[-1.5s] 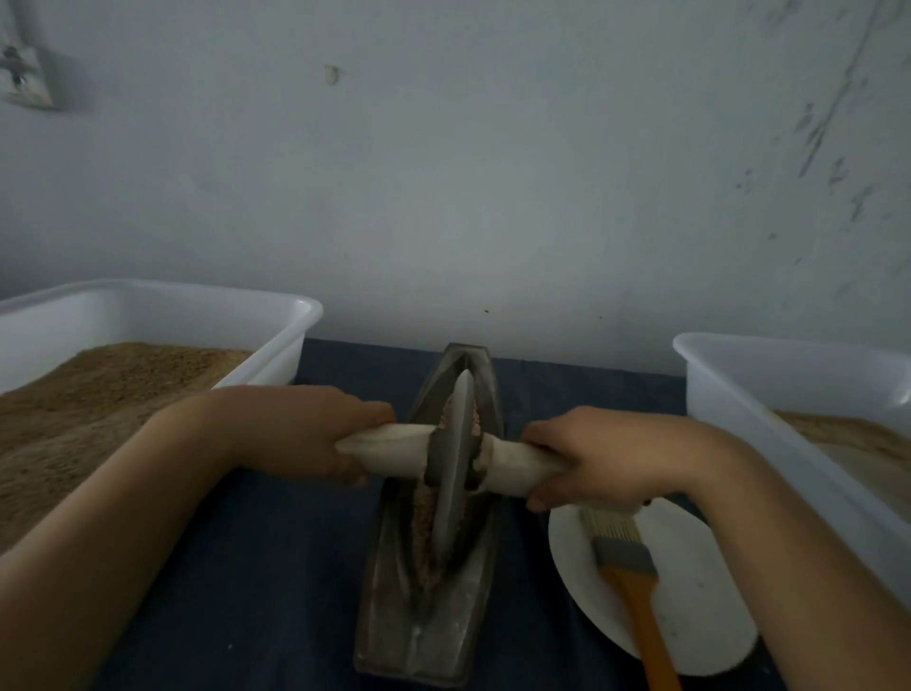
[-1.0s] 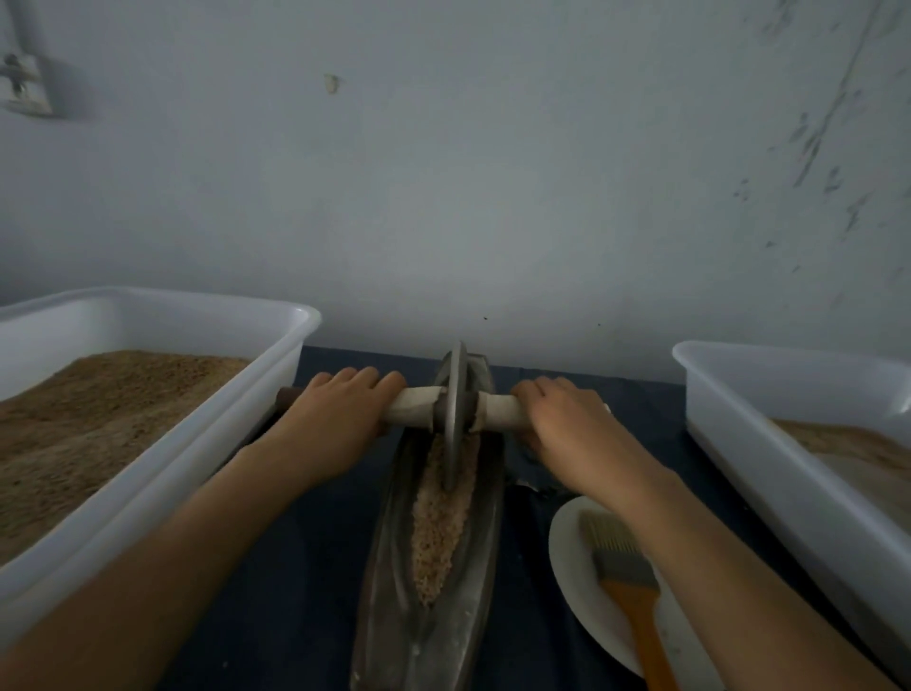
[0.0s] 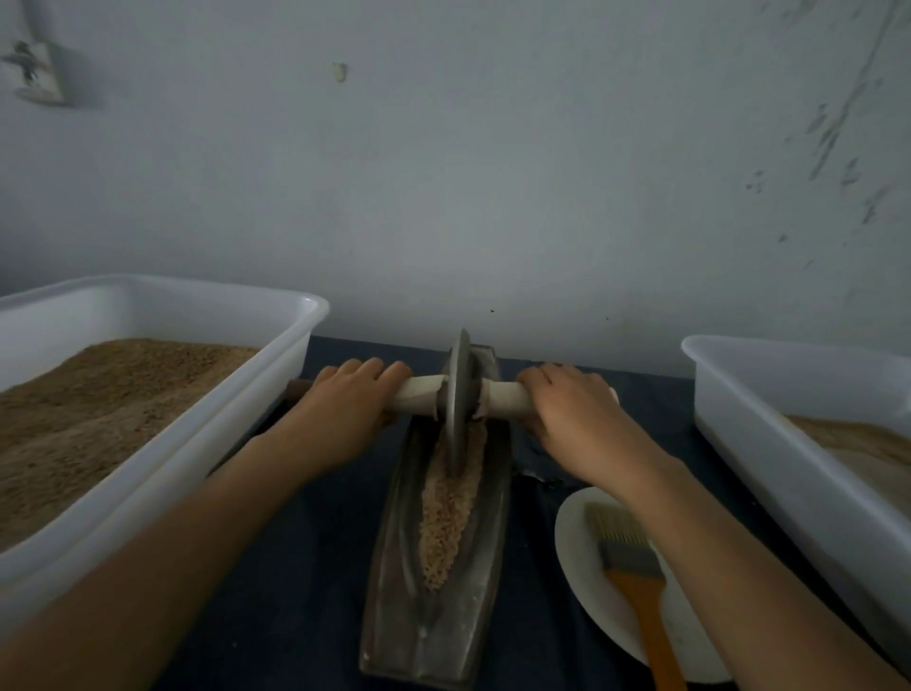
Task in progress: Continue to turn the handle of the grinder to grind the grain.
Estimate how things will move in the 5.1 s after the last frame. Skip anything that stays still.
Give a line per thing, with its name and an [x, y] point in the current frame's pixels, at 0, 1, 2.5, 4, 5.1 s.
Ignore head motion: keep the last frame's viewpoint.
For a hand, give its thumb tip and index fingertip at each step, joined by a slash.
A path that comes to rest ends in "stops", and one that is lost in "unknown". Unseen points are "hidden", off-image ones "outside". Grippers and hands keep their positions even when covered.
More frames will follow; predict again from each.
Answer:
metal grinding wheel with wrapped wooden handle: [458, 398] [466, 400] [459, 462] [469, 396] [468, 405]
left hand: [404, 408]/[418, 369] [405, 408]/[417, 370] [380, 483]/[388, 462] [409, 403]/[422, 366] [410, 409]/[421, 372]
right hand: [525, 411]/[514, 383] [530, 421]/[520, 394] [524, 513]/[523, 484] [529, 413]/[517, 380] [532, 424]/[520, 401]

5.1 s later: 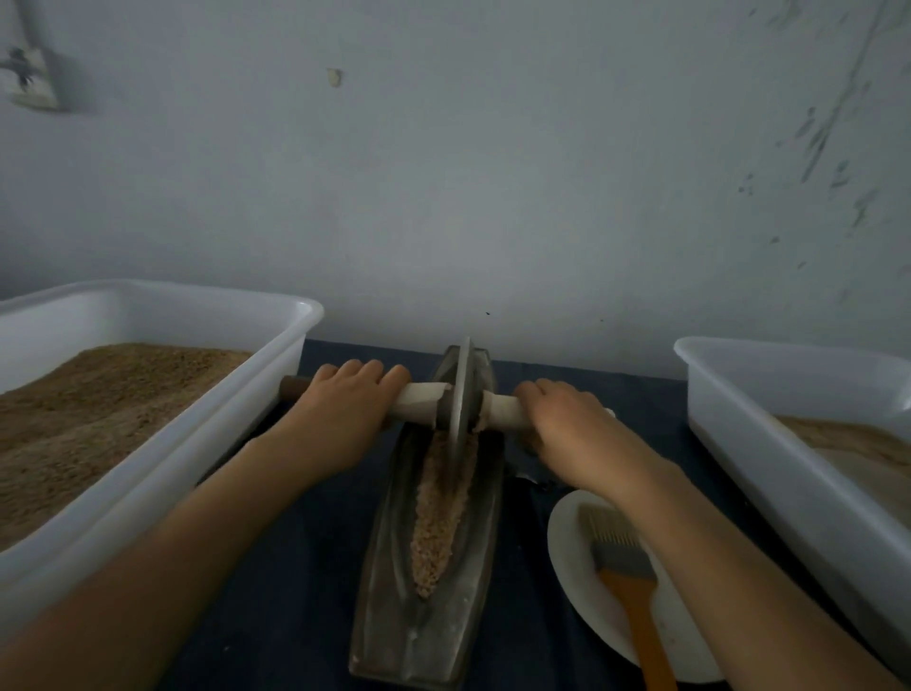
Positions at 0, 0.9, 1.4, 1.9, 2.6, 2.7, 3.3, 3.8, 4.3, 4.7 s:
metal grinding wheel with wrapped wooden handle: [461, 407] [461, 405] [449, 464] [457, 409] [456, 422] [461, 407] [447, 464] [457, 408] [446, 468] [459, 406]
left hand: [403, 412]/[414, 375] [398, 409]/[412, 372] [370, 483]/[381, 459] [397, 416]/[410, 377] [388, 438]/[398, 411] [395, 416]/[409, 380] [371, 480]/[387, 451] [394, 413]/[410, 373] [370, 491]/[381, 465] [398, 412]/[409, 377]
right hand: [525, 426]/[513, 403] [523, 422]/[511, 397] [513, 508]/[516, 480] [515, 430]/[506, 398] [515, 436]/[508, 415] [518, 421]/[508, 395] [508, 501]/[518, 474] [509, 427]/[504, 399] [507, 511]/[516, 481] [517, 431]/[505, 393]

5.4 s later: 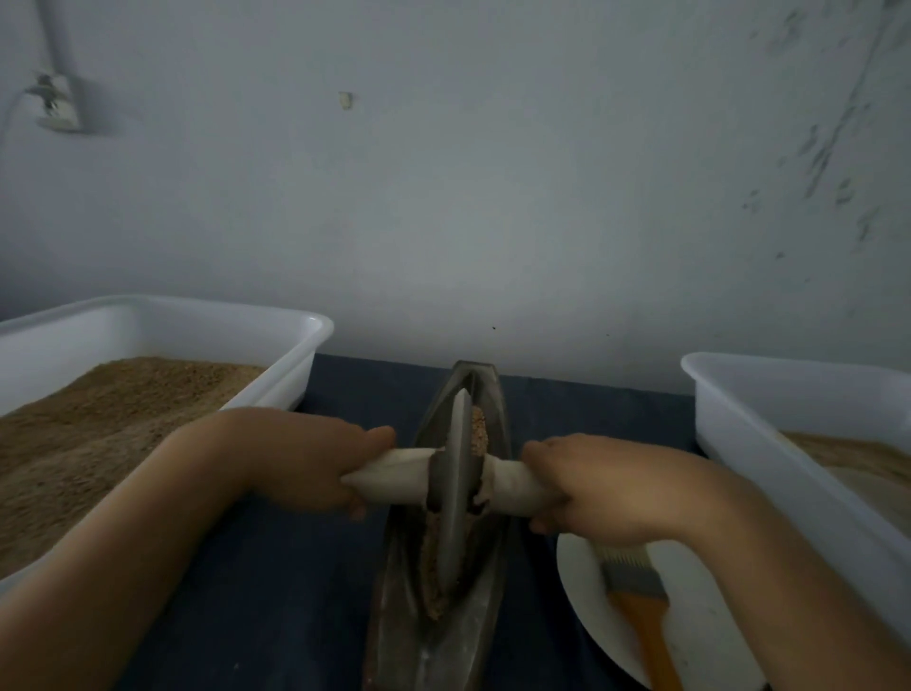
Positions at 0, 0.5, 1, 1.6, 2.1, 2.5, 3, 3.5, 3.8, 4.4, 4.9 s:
metal grinding wheel with wrapped wooden handle: [457, 482] [471, 410] [455, 478] [471, 412] [457, 477] [464, 432] [458, 449] [457, 450] [470, 412] [453, 480] [470, 413]
left hand: [379, 507]/[391, 475] [399, 418]/[422, 380] [382, 497]/[399, 464] [402, 421]/[423, 378] [381, 500]/[393, 474] [398, 448]/[412, 415] [399, 458]/[413, 417] [390, 467]/[405, 439] [403, 419]/[424, 380] [375, 493]/[389, 469] [405, 421]/[424, 384]
right hand: [519, 516]/[521, 484] [532, 433]/[516, 403] [515, 509]/[516, 480] [531, 447]/[512, 402] [517, 508]/[517, 479] [524, 451]/[513, 421] [521, 469]/[512, 440] [516, 470]/[515, 447] [530, 444]/[514, 402] [516, 523]/[522, 494] [532, 444]/[512, 405]

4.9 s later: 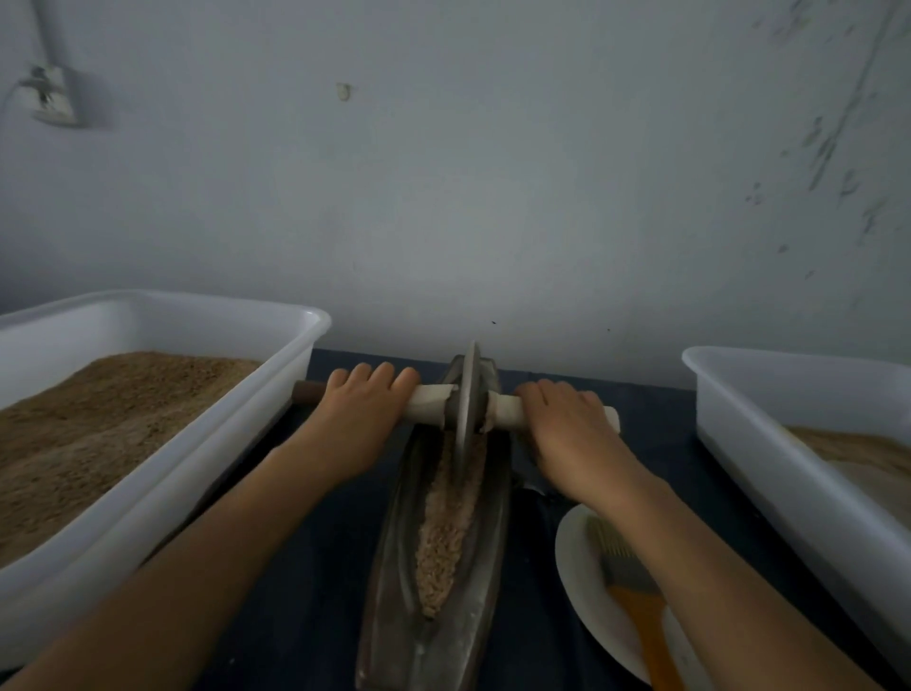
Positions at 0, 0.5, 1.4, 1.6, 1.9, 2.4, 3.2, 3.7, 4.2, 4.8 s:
metal grinding wheel with wrapped wooden handle: [468, 407] [447, 474] [455, 455] [449, 477] [462, 431] [458, 449] [465, 410] [452, 476] [471, 411] [448, 474]
left hand: [403, 415]/[422, 378] [369, 496]/[388, 468] [389, 471]/[412, 429] [373, 496]/[392, 468] [395, 446]/[410, 411] [393, 464]/[415, 432] [397, 419]/[422, 379] [370, 498]/[395, 464] [396, 422]/[424, 380] [370, 496]/[393, 465]
right hand: [530, 439]/[511, 399] [513, 510]/[516, 479] [512, 479]/[511, 450] [513, 518]/[515, 483] [516, 451]/[510, 419] [517, 472]/[511, 446] [525, 439]/[510, 399] [514, 516]/[516, 483] [530, 442]/[515, 408] [514, 513]/[511, 478]

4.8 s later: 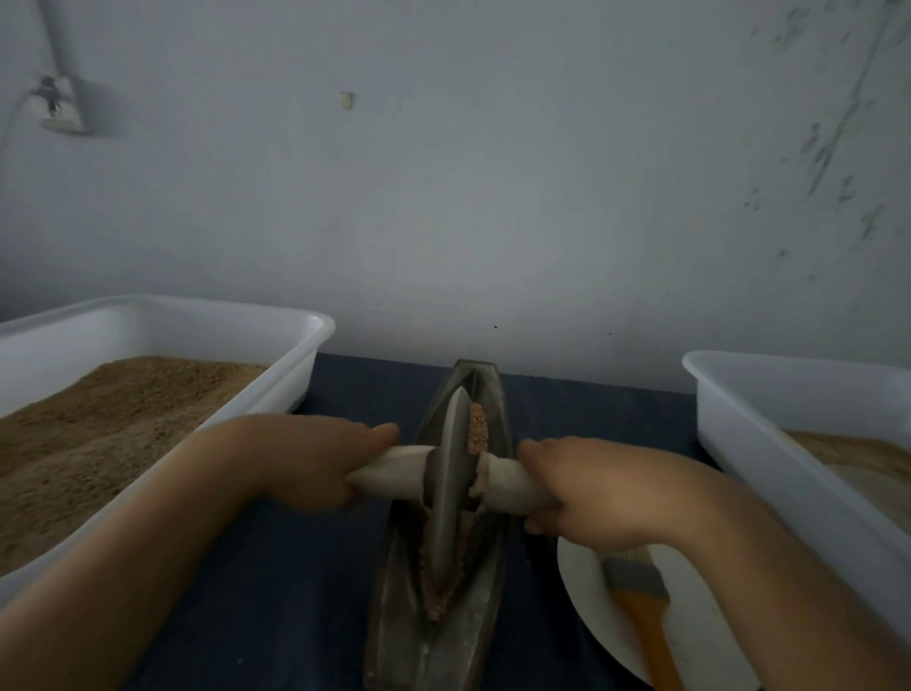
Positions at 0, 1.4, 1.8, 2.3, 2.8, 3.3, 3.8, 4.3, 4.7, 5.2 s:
metal grinding wheel with wrapped wooden handle: [451, 477] [468, 421] [461, 446] [453, 462] [468, 422] [451, 468] [475, 419] [455, 480] [471, 415] [459, 473]
left hand: [375, 499]/[397, 468] [402, 431]/[421, 389] [399, 455]/[418, 410] [382, 484]/[403, 453] [402, 429]/[420, 387] [376, 500]/[398, 466] [401, 427]/[427, 380] [376, 498]/[396, 465] [400, 424]/[423, 385] [382, 495]/[401, 464]
right hand: [516, 515]/[514, 482] [524, 449]/[515, 415] [520, 469]/[518, 447] [513, 489]/[510, 461] [525, 447]/[514, 417] [515, 492]/[510, 467] [522, 447]/[519, 417] [518, 521]/[517, 485] [533, 446]/[518, 415] [519, 513]/[515, 477]

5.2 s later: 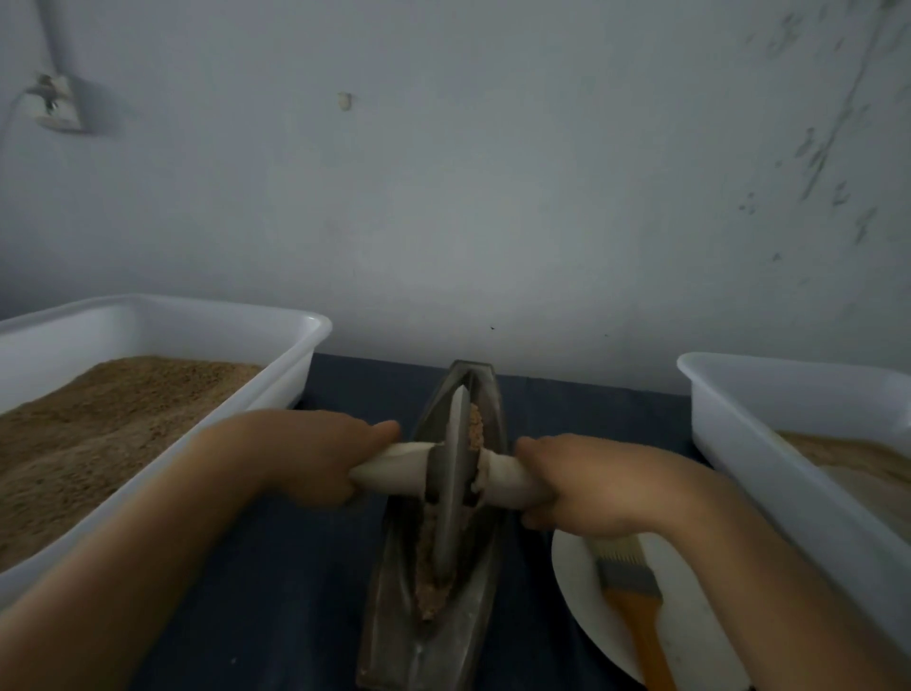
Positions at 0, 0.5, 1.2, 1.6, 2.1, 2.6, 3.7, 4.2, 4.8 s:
metal grinding wheel with wrapped wooden handle: [454, 473] [464, 420] [451, 481] [465, 430] [458, 456] [461, 438] [461, 440] [457, 442] [463, 434]
left hand: [377, 495]/[396, 464] [397, 428]/[416, 389] [371, 501]/[393, 469] [395, 434]/[413, 400] [388, 470]/[410, 434] [391, 449]/[407, 412] [386, 451]/[405, 416] [392, 451]/[411, 410] [393, 439]/[411, 404]
right hand: [513, 513]/[510, 477] [523, 447]/[510, 416] [512, 528]/[511, 489] [519, 451]/[512, 425] [514, 487]/[511, 458] [515, 455]/[508, 427] [518, 459]/[511, 433] [517, 464]/[512, 439] [516, 460]/[513, 430]

